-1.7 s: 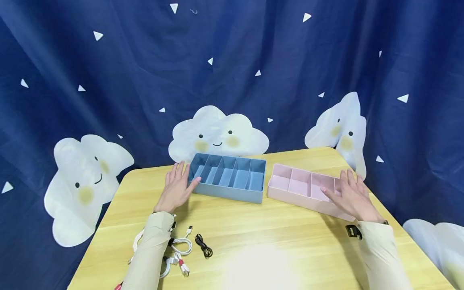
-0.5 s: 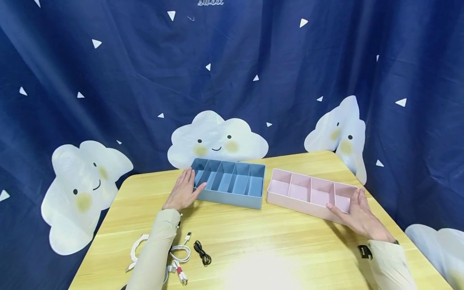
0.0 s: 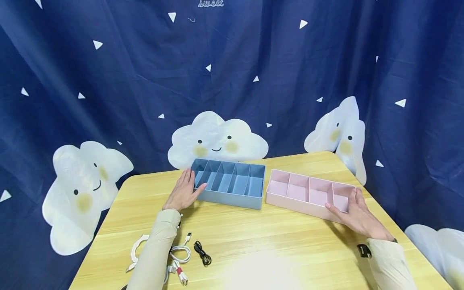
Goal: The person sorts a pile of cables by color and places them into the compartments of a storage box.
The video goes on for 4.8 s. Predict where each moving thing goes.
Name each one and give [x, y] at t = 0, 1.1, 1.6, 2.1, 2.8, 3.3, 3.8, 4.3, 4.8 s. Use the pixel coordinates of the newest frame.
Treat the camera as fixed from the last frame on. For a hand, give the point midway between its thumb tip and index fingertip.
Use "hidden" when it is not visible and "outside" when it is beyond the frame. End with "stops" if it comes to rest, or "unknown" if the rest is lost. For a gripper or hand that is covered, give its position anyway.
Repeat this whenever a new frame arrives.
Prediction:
blue divided storage box: [227, 184] hidden [227, 184] [226, 183] [223, 185] [221, 186] [216, 187] [214, 189] hidden
pink divided storage box: [309, 195] [304, 194] [303, 193] [302, 193] [299, 193] [297, 192] [293, 192] [290, 191] [287, 191]
right hand: [344, 199] [338, 194] [337, 193] [335, 193] [332, 192] [329, 191] [324, 189] unknown

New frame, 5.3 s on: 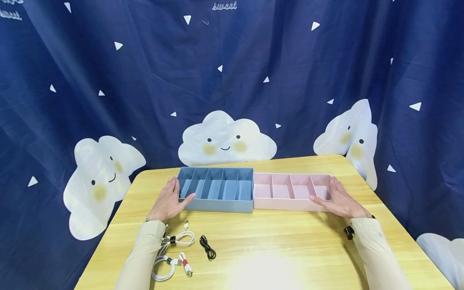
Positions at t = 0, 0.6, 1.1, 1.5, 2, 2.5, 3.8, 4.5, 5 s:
pink divided storage box: [292, 192] [288, 191] [285, 190] [282, 189] [281, 190] hidden [281, 190] stops
right hand: [322, 188] [317, 186] [314, 185] [311, 184] [308, 184] unknown

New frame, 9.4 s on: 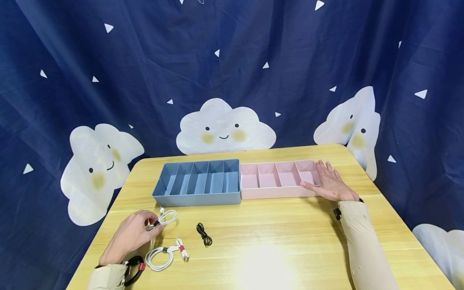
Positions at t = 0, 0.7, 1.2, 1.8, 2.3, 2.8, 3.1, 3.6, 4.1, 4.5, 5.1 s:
white looped USB cable with black tie: [161, 221] [163, 216] [166, 212] [169, 208] [172, 205] [177, 200] [180, 197] [186, 193] [191, 191] [196, 191] [202, 190]
left hand: [157, 227] [159, 223] [162, 219] [166, 215] [168, 212] [174, 205] [177, 203] [182, 198] [187, 197] [192, 197] [198, 195]

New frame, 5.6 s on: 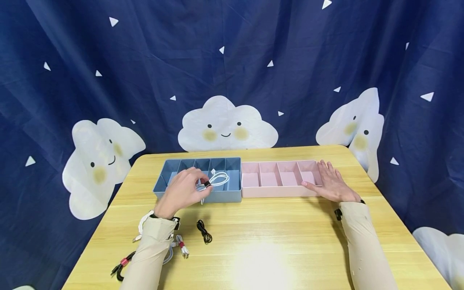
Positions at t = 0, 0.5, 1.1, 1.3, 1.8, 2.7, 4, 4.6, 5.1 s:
white looped USB cable with black tie: [212, 182] [219, 178] [226, 175] [229, 173] [234, 171] [240, 170] [249, 166] stops
left hand: [208, 187] [215, 183] [223, 179] [226, 177] [230, 175] [237, 174] [246, 171] stops

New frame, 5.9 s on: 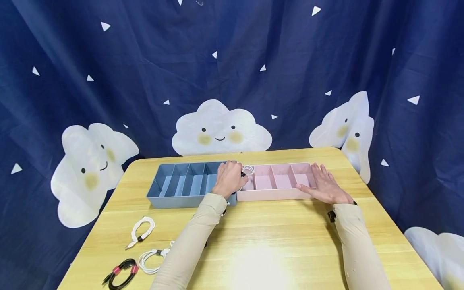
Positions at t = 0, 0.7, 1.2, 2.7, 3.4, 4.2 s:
left hand: [241, 177] [241, 175] [237, 174] [141, 208] [147, 223] [146, 227]

